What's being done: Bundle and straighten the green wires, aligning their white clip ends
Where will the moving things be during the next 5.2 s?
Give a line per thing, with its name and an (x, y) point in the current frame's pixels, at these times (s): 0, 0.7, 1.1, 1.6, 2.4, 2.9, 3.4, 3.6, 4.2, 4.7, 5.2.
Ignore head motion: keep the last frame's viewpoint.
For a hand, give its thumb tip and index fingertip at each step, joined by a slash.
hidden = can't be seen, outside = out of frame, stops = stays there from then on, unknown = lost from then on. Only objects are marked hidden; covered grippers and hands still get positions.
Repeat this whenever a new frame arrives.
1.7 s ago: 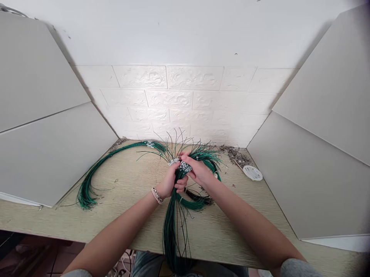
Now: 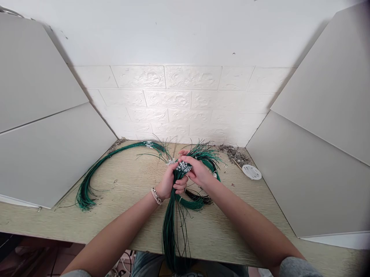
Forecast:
left hand: (179, 162)/(187, 177) (181, 166)/(187, 180) (178, 163)/(181, 180) (177, 163)/(177, 181) (178, 163)/(177, 182) (177, 162)/(181, 179) (175, 161)/(186, 176) (175, 161)/(186, 176) (176, 162)/(179, 180) (176, 160)/(184, 177) (175, 160)/(184, 176)

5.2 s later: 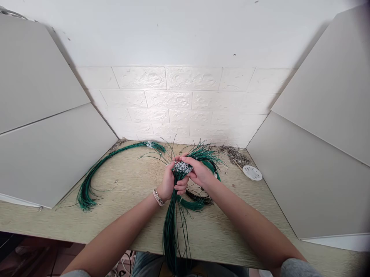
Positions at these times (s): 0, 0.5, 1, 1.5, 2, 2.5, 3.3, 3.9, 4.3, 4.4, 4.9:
bundle of green wires with white clips: (173, 197) (173, 197) (173, 197) (173, 198) (173, 198) (174, 198) (175, 201) (189, 185) (208, 177) (214, 176) (219, 176)
left hand: (176, 161)/(184, 176) (179, 161)/(187, 178) (182, 162)/(186, 178) (192, 174)/(181, 180) (192, 174)/(184, 178) (192, 175)/(185, 181) (193, 178)/(189, 181) (200, 179)/(195, 186) (204, 187)/(195, 197) (204, 193)/(195, 200) (204, 191)/(196, 203)
right hand: (182, 159)/(179, 159) (181, 158)/(179, 161) (183, 156)/(181, 158) (182, 159)/(177, 161) (183, 159)/(183, 160) (183, 161)/(180, 163) (183, 152)/(184, 162) (214, 129)/(216, 140) (279, 107)/(271, 124) (308, 101)/(296, 124) (335, 106)/(312, 131)

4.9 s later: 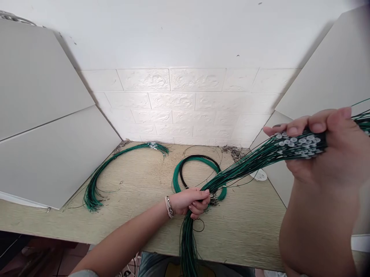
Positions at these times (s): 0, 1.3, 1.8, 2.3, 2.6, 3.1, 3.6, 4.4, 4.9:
bundle of green wires with white clips: (227, 176) (225, 178) (223, 176) (220, 173) (215, 172) (219, 167) (236, 181) (147, 161) (107, 158)
left hand: (211, 191)/(202, 203) (210, 220)/(222, 212) (215, 206)/(216, 218) (213, 199)/(213, 209) (199, 177)/(211, 183) (234, 165)/(239, 163) (260, 202)/(257, 198) (134, 180)/(136, 182) unknown
right hand: (345, 106)/(322, 131) (365, 105)/(327, 133) (327, 108)/(306, 130) (304, 110)/(295, 131) (298, 107)/(285, 126) (288, 111)/(274, 129) (287, 112)/(282, 124) (210, 127)/(206, 133) (155, 147)/(155, 148)

